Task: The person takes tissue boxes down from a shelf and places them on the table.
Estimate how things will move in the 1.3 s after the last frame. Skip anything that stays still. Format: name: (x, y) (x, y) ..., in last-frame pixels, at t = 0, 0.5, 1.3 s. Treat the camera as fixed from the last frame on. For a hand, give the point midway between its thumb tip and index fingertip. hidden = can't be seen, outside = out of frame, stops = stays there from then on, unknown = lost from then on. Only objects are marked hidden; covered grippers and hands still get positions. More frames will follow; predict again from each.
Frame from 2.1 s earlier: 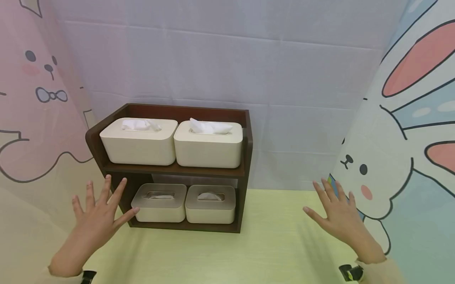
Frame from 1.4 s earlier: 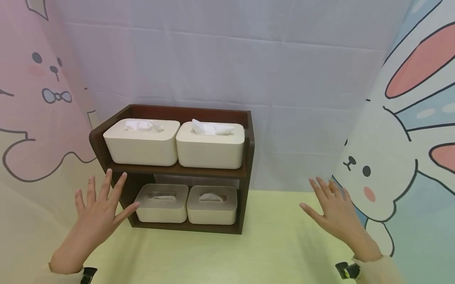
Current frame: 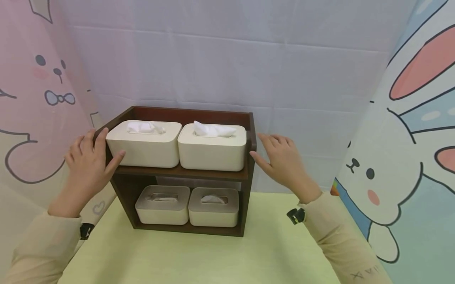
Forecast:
left hand: (113, 140) (102, 135) (98, 136)

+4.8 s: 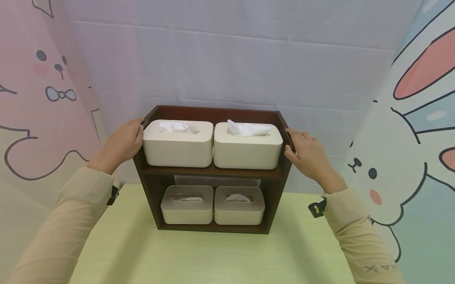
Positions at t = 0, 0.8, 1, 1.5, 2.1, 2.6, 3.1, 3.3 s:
right hand: (286, 138) (275, 132) (266, 130) (247, 133) (246, 136) stops

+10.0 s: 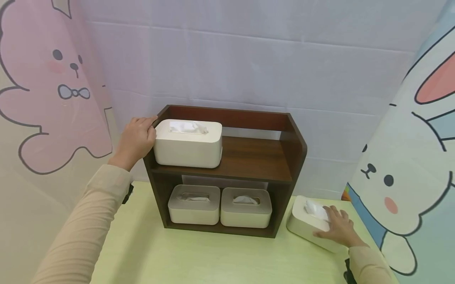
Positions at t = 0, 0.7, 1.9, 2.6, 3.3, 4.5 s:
right hand: (317, 221) (329, 223) (333, 218) (328, 198) (324, 168) (278, 146)

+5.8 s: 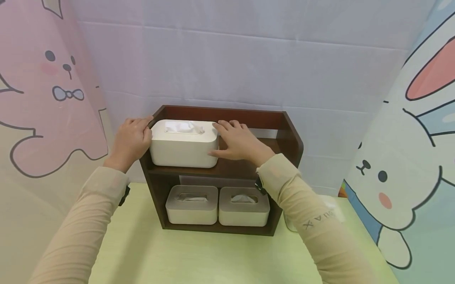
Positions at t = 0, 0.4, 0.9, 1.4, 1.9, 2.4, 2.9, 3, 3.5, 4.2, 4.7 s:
cream tissue box: (185, 144) (185, 144) (184, 144) (185, 143) (185, 145) (187, 144) (194, 141) (197, 140) (216, 139) (235, 154) (245, 170)
right hand: (210, 138) (197, 137) (189, 135) (185, 136) (186, 138) (187, 139) (195, 135) (198, 133) (217, 132) (237, 149) (247, 167)

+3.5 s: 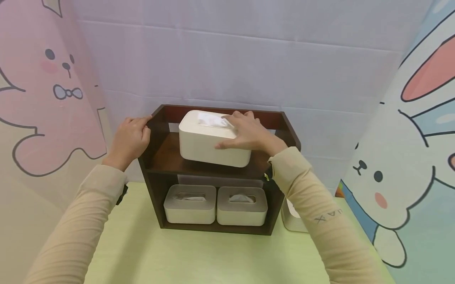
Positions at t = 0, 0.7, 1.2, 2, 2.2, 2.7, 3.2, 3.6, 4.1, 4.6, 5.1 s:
cream tissue box: (215, 139) (234, 153) (243, 169) (260, 204) (266, 215) (278, 237) (288, 249) (300, 250) (311, 253) (316, 253) (319, 254)
right hand: (216, 131) (236, 148) (246, 166) (265, 204) (268, 214) (278, 236) (287, 247) (299, 248) (311, 252) (317, 253) (320, 254)

